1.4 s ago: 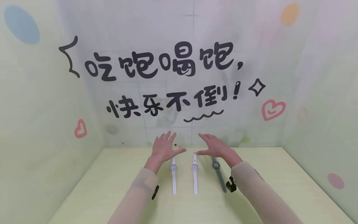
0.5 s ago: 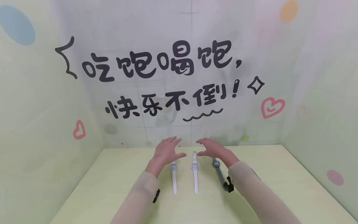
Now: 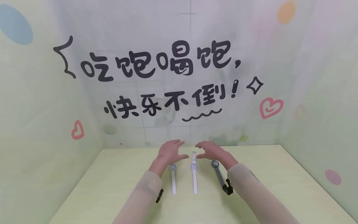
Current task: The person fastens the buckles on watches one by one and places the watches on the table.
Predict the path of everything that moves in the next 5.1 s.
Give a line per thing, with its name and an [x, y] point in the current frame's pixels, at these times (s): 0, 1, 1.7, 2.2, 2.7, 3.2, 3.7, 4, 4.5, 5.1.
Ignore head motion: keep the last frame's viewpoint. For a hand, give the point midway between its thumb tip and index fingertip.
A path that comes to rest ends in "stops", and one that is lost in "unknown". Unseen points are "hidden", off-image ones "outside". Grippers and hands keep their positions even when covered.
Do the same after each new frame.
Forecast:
white wristwatch: [194, 167] [194, 167] [194, 168] [193, 168] [192, 169] [189, 165] [186, 159] [183, 164] [182, 162] [184, 159]
left hand: [181, 149] [187, 160] [190, 163] [188, 163] [186, 163] [182, 156] [181, 148] [178, 146] [174, 143] [175, 142]
right hand: [191, 152] [191, 175] [189, 185] [192, 188] [194, 190] [195, 187] [196, 181] [196, 177] [196, 162] [190, 150]

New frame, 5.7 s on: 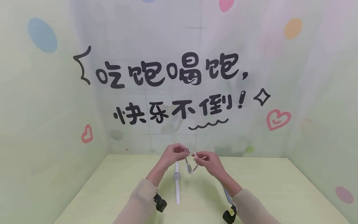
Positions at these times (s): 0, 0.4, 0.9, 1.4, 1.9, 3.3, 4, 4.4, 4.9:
left hand: [184, 152] [186, 155] [188, 155] [188, 154] [186, 153] [187, 153] [191, 158] [192, 161] [193, 161]

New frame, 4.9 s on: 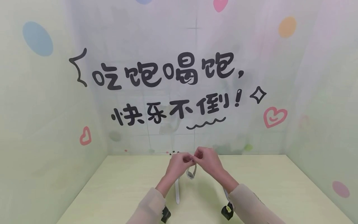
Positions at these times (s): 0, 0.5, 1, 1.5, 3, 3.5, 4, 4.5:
right hand: [188, 158] [191, 158] [191, 155] [188, 159] [195, 155] [196, 155] [194, 156] [192, 157]

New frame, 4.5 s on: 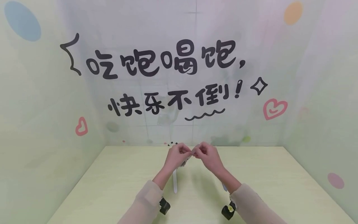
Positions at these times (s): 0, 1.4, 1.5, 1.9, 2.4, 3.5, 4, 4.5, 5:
white wristwatch: [183, 162] [186, 161] [187, 162] [192, 163] [187, 161] [184, 161] stops
right hand: [190, 150] [192, 149] [192, 147] [196, 141] [193, 144] [191, 152] [191, 153] [188, 153] [185, 153]

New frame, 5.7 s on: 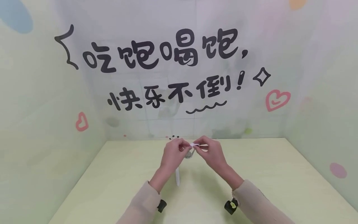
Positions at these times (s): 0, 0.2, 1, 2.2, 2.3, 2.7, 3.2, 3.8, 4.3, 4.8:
left hand: [186, 147] [184, 146] [179, 147] [180, 149] [180, 149] [179, 148] [181, 149] [180, 147] [180, 144] [183, 145]

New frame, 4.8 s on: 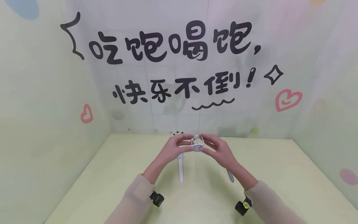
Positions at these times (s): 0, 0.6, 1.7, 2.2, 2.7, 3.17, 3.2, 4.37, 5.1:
white wristwatch: [197, 147] [201, 150] [204, 162] [203, 167] [203, 167] [203, 167] [203, 167] [203, 167] hidden
white wristwatch: [181, 156] [181, 156] [181, 156] [181, 156] [181, 156] [181, 156] [181, 156] [177, 166] [174, 166]
left hand: [189, 142] [192, 145] [196, 160] [192, 159] [180, 157] [176, 169] [176, 170] [165, 179] [166, 152]
right hand: [195, 142] [197, 147] [200, 160] [200, 162] [191, 154] [179, 149] [179, 149] [179, 158] [175, 163]

